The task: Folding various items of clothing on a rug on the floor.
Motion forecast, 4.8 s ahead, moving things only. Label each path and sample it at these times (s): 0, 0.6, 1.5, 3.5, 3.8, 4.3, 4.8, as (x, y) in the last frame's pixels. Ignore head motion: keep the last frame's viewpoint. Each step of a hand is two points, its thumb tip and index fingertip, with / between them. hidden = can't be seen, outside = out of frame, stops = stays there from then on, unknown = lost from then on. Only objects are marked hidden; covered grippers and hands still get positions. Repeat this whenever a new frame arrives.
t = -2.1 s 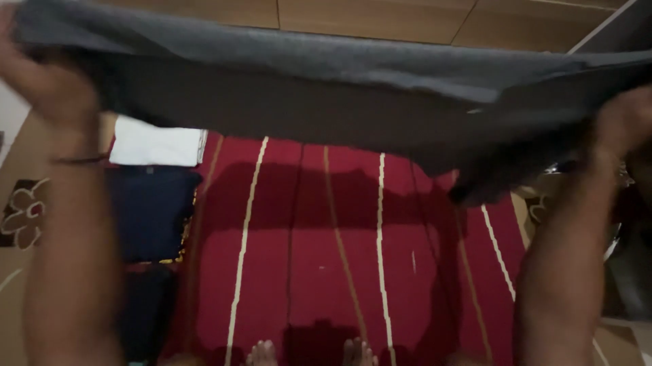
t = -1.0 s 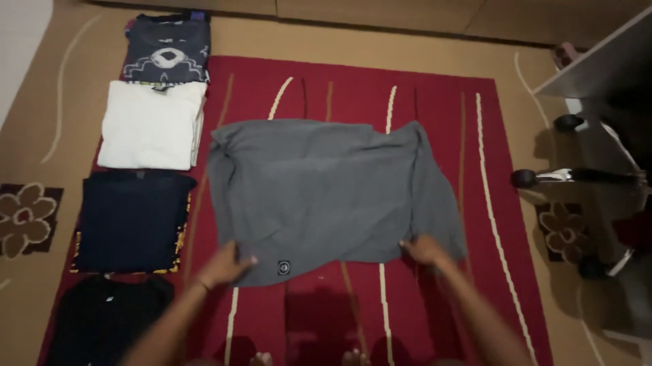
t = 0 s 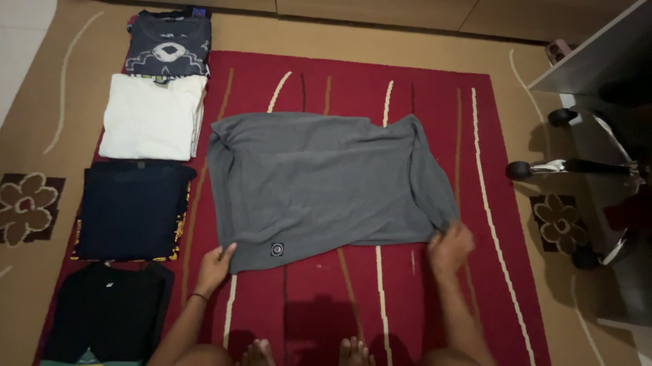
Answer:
gray sleeveless hooded shirt: (326, 185) (319, 187) (323, 185) (343, 189) (343, 154) (349, 168) (348, 168)
left hand: (235, 246)/(238, 249) (215, 246)/(216, 248) (225, 256)/(225, 259) (50, 67)/(38, 58) (214, 83)/(156, 60) (257, 231)/(240, 223) (263, 232)/(253, 230)
right hand: (438, 235)/(450, 220) (481, 234)/(488, 229) (436, 225)/(435, 226) outside (469, 91)/(473, 86) (410, 224)/(423, 228) (414, 214)/(419, 210)

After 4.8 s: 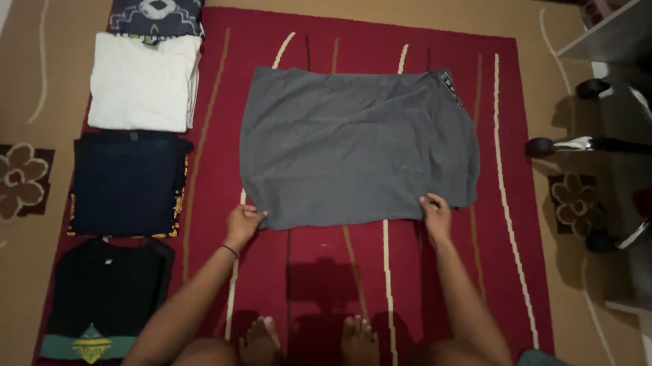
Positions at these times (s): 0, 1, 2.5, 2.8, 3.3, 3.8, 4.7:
gray sleeveless hooded shirt: (354, 148) (353, 146) (358, 157) (357, 171) (353, 194) (349, 190) (345, 196)
left hand: (265, 213)/(254, 212) (254, 212)/(251, 210) (251, 230)/(244, 228) (254, 258)/(245, 265) (214, 251)/(216, 248) (252, 126)/(236, 114) (234, 105)/(230, 100)
right hand: (422, 199)/(427, 194) (472, 179)/(471, 177) (426, 235)/(434, 241) (426, 254)/(430, 258) (431, 272)/(427, 275) (412, 129)/(411, 115) (425, 132)/(430, 128)

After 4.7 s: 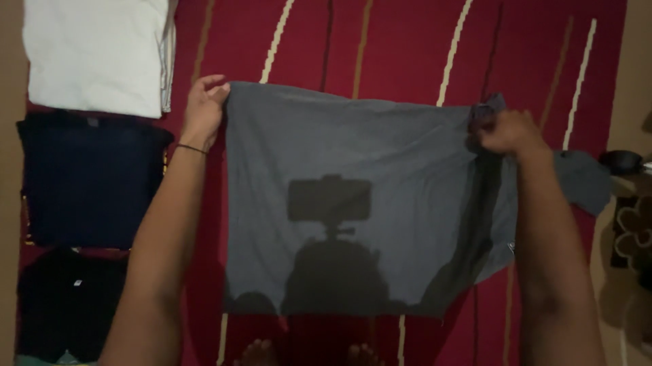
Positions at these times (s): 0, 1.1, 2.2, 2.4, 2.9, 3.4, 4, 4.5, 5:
gray sleeveless hooded shirt: (362, 203) (363, 196) (381, 196) (378, 184) (392, 182) (387, 180) (384, 171) (382, 182) (384, 184)
left hand: (227, 87)/(223, 77) (237, 88)/(223, 73) (268, 233)/(246, 227) (258, 224)/(246, 229) (265, 226)/(261, 216) (268, 244)/(266, 236) (257, 239)/(259, 234) (239, 255)/(241, 251) (245, 261)/(240, 266)
right hand: (477, 140)/(483, 132) (467, 80)/(472, 77) (505, 241)/(525, 246) (522, 229)/(528, 233) (526, 232)/(527, 238) (511, 231)/(515, 234) (514, 224)/(511, 225) (525, 245)/(526, 245) (522, 252)/(529, 251)

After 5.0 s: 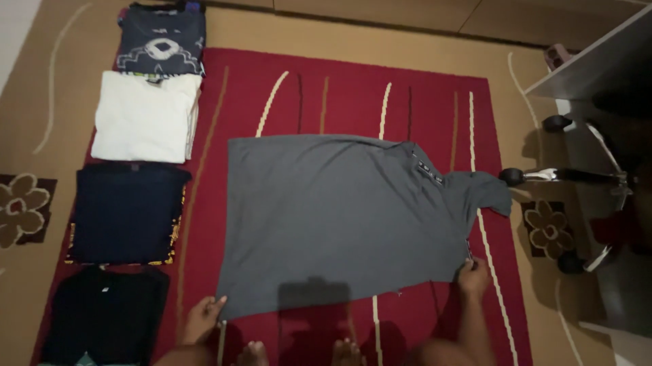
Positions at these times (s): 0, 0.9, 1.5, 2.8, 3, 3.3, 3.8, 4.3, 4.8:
gray sleeveless hooded shirt: (346, 219) (347, 215) (347, 212) (345, 202) (344, 196) stops
left hand: (225, 299)/(220, 307) (233, 321)/(250, 299) (228, 303)/(237, 293) (230, 224)/(222, 223) (236, 240)/(219, 231) (231, 250)/(228, 244) (229, 249)/(228, 247) (226, 249)/(226, 246) (222, 248)/(223, 243)
right hand: (469, 258)/(475, 257) (362, 302)/(363, 273) (395, 282)/(383, 270) (413, 222)/(422, 211) (443, 255)/(449, 231) (452, 259)/(453, 237) (445, 265)/(442, 242) (462, 235)/(459, 232) (466, 228)/(461, 238)

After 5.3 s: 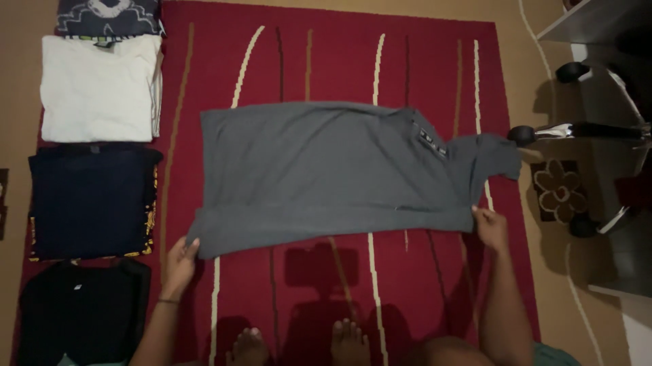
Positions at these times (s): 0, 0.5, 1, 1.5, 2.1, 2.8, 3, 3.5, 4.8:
gray sleeveless hooded shirt: (339, 173) (335, 198) (333, 189) (333, 183) (329, 177) (329, 178) (329, 178) (333, 182) (342, 205)
left hand: (197, 238)/(200, 233) (179, 259)/(173, 252) (229, 154)/(232, 136) (216, 132)/(214, 130) (216, 127)/(211, 124) (212, 122)/(207, 126) (219, 123)/(206, 127) (219, 125)/(212, 124) (229, 188)/(218, 171)
right hand: (473, 208)/(472, 215) (469, 231)/(472, 225) (407, 141)/(409, 131) (419, 125)/(435, 95) (380, 117)/(387, 127) (393, 111)/(394, 104) (410, 121)/(412, 113) (428, 130)/(442, 124) (399, 170)/(415, 151)

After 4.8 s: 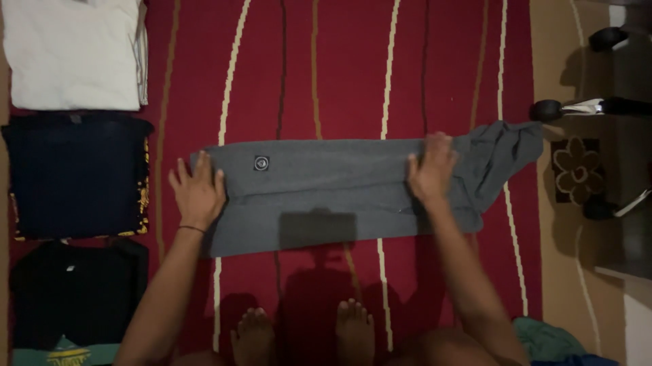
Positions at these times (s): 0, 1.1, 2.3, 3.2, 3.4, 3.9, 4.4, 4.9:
left hand: (222, 173)/(209, 153) (200, 141)/(192, 141) (212, 181)/(202, 179) (220, 183)/(212, 180) (221, 182)/(216, 186) (213, 181)/(208, 180) (189, 143)/(163, 124) (377, 179)/(362, 159)
right hand: (410, 155)/(430, 134) (397, 168)/(408, 145) (397, 167)/(411, 146) (498, 153)/(509, 148) (514, 151)/(520, 149) (549, 164)/(536, 157) (412, 216)/(419, 196) (454, 200)/(462, 190)

